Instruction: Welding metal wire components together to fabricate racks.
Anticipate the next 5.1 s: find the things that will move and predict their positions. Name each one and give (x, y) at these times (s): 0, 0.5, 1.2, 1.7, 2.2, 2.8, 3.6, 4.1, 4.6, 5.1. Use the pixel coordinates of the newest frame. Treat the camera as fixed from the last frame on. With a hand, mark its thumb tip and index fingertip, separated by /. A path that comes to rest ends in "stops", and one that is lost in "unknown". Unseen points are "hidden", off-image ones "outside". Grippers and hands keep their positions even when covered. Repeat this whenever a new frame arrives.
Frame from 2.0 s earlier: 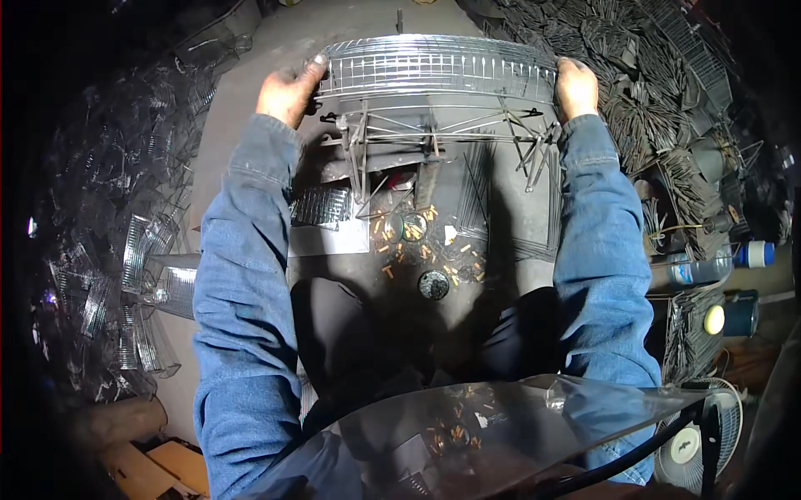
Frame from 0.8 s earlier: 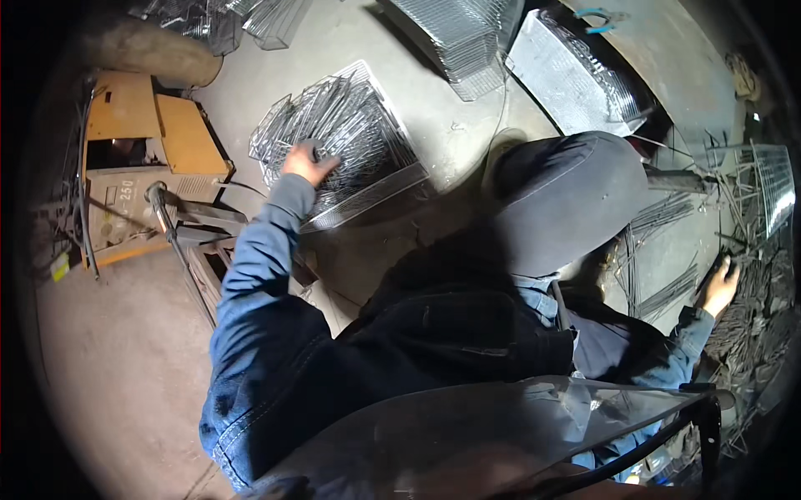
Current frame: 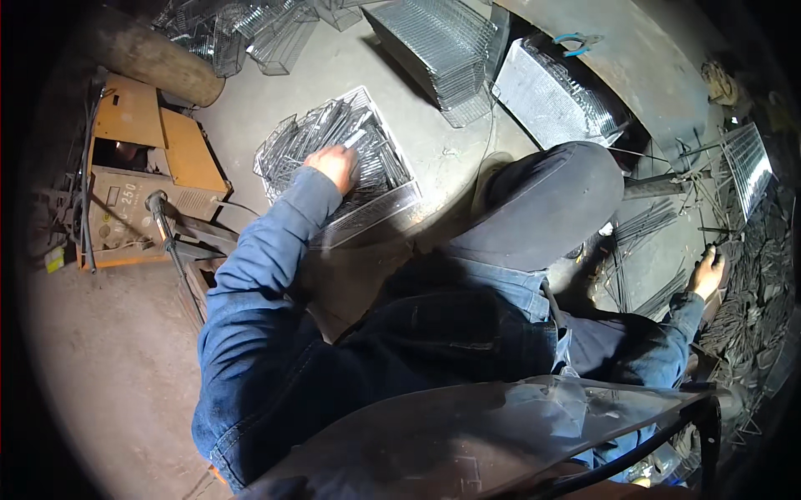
small wire end panel: (360, 144) (647, 147) (707, 210) (706, 214) (706, 212) (707, 213) (706, 210) stops
rotating metal rod jig: (713, 194) (731, 206) (735, 220) (745, 237) stops
left hand: (356, 167)/(351, 160) (628, 116)/(625, 116) (722, 210)/(750, 203) (716, 217)/(745, 210) stops
right hand: (713, 245)/(720, 248) (643, 230)/(678, 211) (696, 228)/(696, 223) (687, 223)/(687, 221) (697, 234)/(701, 231) (700, 234)/(700, 233) (516, 265)/(522, 267) (657, 384)/(673, 340) (688, 346)/(689, 328) (682, 339)/(687, 323)

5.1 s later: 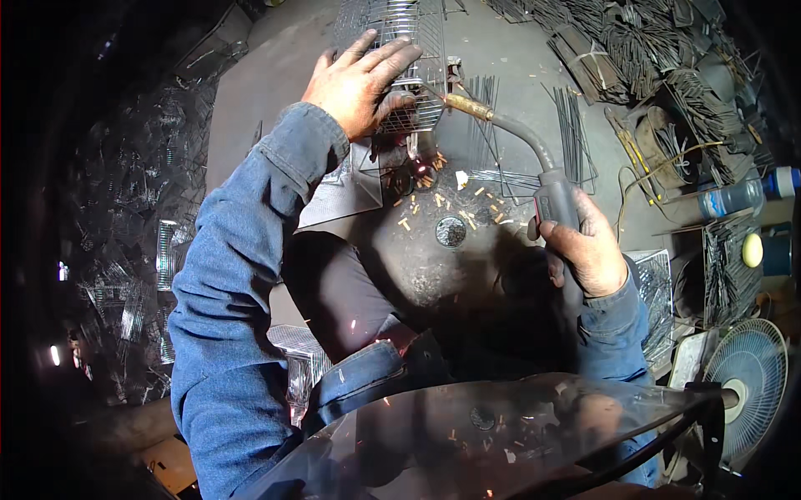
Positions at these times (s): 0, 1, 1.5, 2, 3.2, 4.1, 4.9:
long wire rack body: (396, 27) (394, 24) (390, 20) (389, 19) (344, 28) stops
small wire end panel: (412, 109) (415, 108) (418, 109) (420, 107) hidden (491, 29) (487, 37)
welding torch: (556, 200) (514, 200) (493, 207) (532, 205) (610, 73) (606, 89) (590, 108)
rotating metal rod jig: (432, 77) (432, 77) hidden hidden (477, 58) (462, 58) (462, 58)
left hand: (403, 97)/(417, 49) (416, 95)/(423, 38) (407, 99)/(403, 53) (413, 92)/(410, 45) (490, 41)/(491, 12) (479, 45)/outside (461, 17)/outside
right hand: (550, 229)/(544, 199) (535, 244)/(536, 204) (535, 238)/(533, 197) (537, 234)/(535, 194) (537, 149)/(540, 136) (562, 136)/(556, 128) (538, 149)/(526, 151)

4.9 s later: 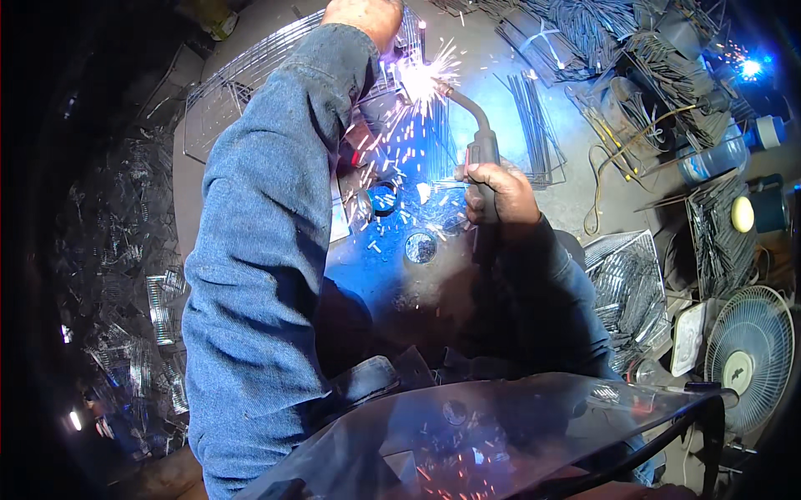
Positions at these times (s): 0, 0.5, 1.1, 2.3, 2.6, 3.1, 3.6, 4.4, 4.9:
long wire rack body: (265, 69) (256, 69) (292, 111) (293, 73) (293, 73) (293, 73) (293, 73) (296, 72) (318, 75)
small wire end panel: (411, 47) (391, 42) (359, 34) hidden hidden hidden hidden hidden hidden
small wire end panel: hidden hidden hidden (621, 307) (637, 309) (473, 238) (296, 157) (343, 157) (326, 165)
welding torch: (483, 152) (462, 137) (394, 327) hidden hidden (373, 409) (373, 409) hidden hidden
rotating metal rod jig: (382, 85) (382, 85) (291, 152) (308, 121) stops
left hand: (378, 32)/(387, 7) (388, 37)/(381, 9) (245, 173)/(238, 122) (374, 275)/(381, 255) (384, 283)/(393, 265) (409, 281)/(424, 254) (250, 160)/(224, 119) (337, 150)/(311, 89) (312, 158)/(295, 99)
right hand: (478, 166)/(467, 169) (461, 160)/(465, 153) (433, 320)/(441, 294) (593, 340)/(598, 330) (663, 316)/(665, 307) (564, 195)/(547, 191) (361, 151)/(373, 138) (379, 158)/(394, 152) (419, 281)/(432, 269)

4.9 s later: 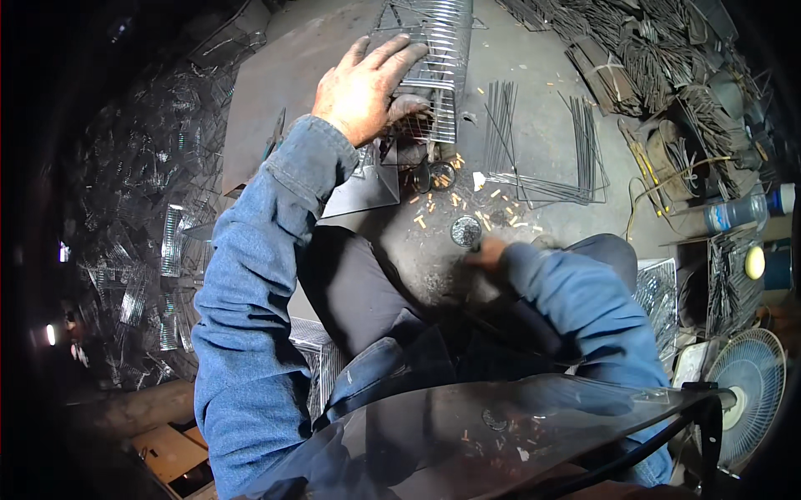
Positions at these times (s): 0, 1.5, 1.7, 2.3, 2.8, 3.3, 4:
long wire rack body: (432, 40) (412, 71) (413, 66) (412, 59) (412, 53) (410, 47) (411, 45)
small wire end panel: (428, 115) (409, 130) (406, 127) stops
welding torch: hidden (529, 224) (529, 223) (525, 225) (540, 212) (539, 211) (550, 213)
left hand: (415, 107)/(416, 51) (393, 111)/(400, 54) (389, 110)/(396, 53) unknown
right hand: (460, 259)/(471, 251) (530, 254)/(512, 238) (529, 253)/(514, 232) (514, 256)/(508, 224) (527, 254)/(521, 223) (527, 259)/(517, 217) (537, 246)/(532, 215)

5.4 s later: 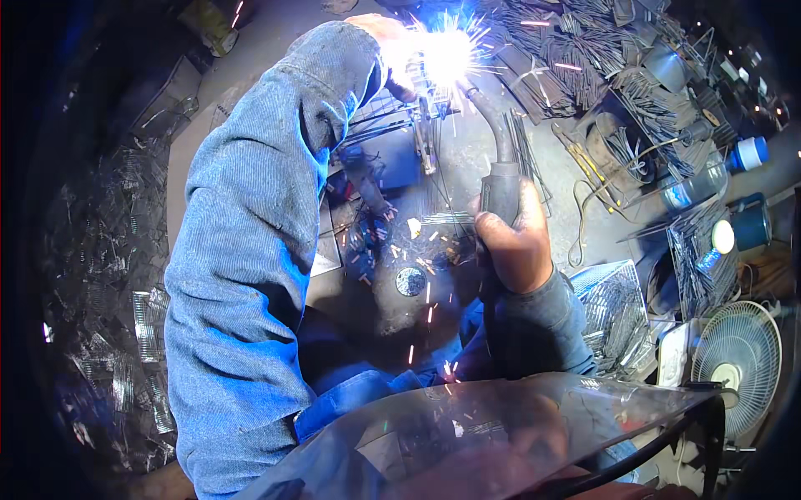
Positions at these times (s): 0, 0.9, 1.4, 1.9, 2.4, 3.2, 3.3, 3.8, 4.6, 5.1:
long wire rack body: (369, 97) (407, 78) (376, 98) (386, 89) (376, 101) outside outside hidden hidden hidden
small wire end panel: (433, 77) (435, 80) (433, 79) (431, 78) (428, 84) outside outside hidden hidden hidden
welding torch: (502, 191) (513, 187) (514, 209) (512, 209) (507, 214) (475, 247) (472, 246) (477, 228) (525, 318) (543, 365)
long wire rack body: hidden hidden hidden hidden hidden hidden hidden hidden (185, 340) (158, 327)
left hand: (401, 86)/(418, 50) (405, 85)/(414, 48) (400, 83)/(399, 52) (403, 81)/(397, 43) (386, 74)/(382, 46) outside outside unknown
right hand: (488, 215)/(491, 190) (501, 214)/(497, 187) (506, 236)/(502, 216) (504, 233)/(499, 212) (499, 235)/(500, 213) (466, 229)/(461, 212) (467, 228)/(462, 210) (475, 202)/(469, 194) (540, 358)/(505, 351) (555, 398)/(523, 397)

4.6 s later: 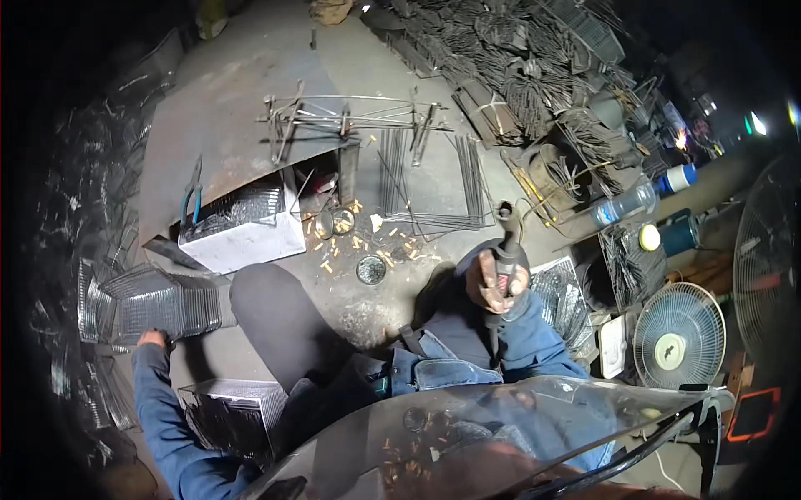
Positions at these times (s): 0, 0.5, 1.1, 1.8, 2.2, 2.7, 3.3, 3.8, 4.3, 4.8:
welding torch: (507, 256) (535, 292) (409, 292) hidden hidden hidden hidden hidden hidden hidden
rotating metal rod jig: (350, 119) (350, 119) (350, 119) (350, 119) (350, 119) (346, 108) (352, 117) (356, 112) (374, 118) (348, 131)
long wire rack body: (138, 306) (110, 286) (245, 108) (359, 66) (372, 80) (347, 76) stops
left hand: (174, 346)/(165, 339) (117, 328)/(114, 317) (111, 193)/(125, 176) (272, 77)/(275, 89) (287, 107)/(286, 116) (233, 189)/(238, 198) (163, 358)/(160, 347) (155, 347)/(147, 335) (161, 324)/(146, 312) (130, 301)/(132, 289)
right hand: (519, 292)/(493, 283) (537, 322)/(514, 316) (417, 279)/(420, 266) (471, 63)/(462, 81) (474, 71)/(476, 85) (336, 195)/(348, 172) (386, 160)/(386, 151) (384, 157)/(381, 150) (384, 165)/(381, 152) (395, 159)/(399, 163)

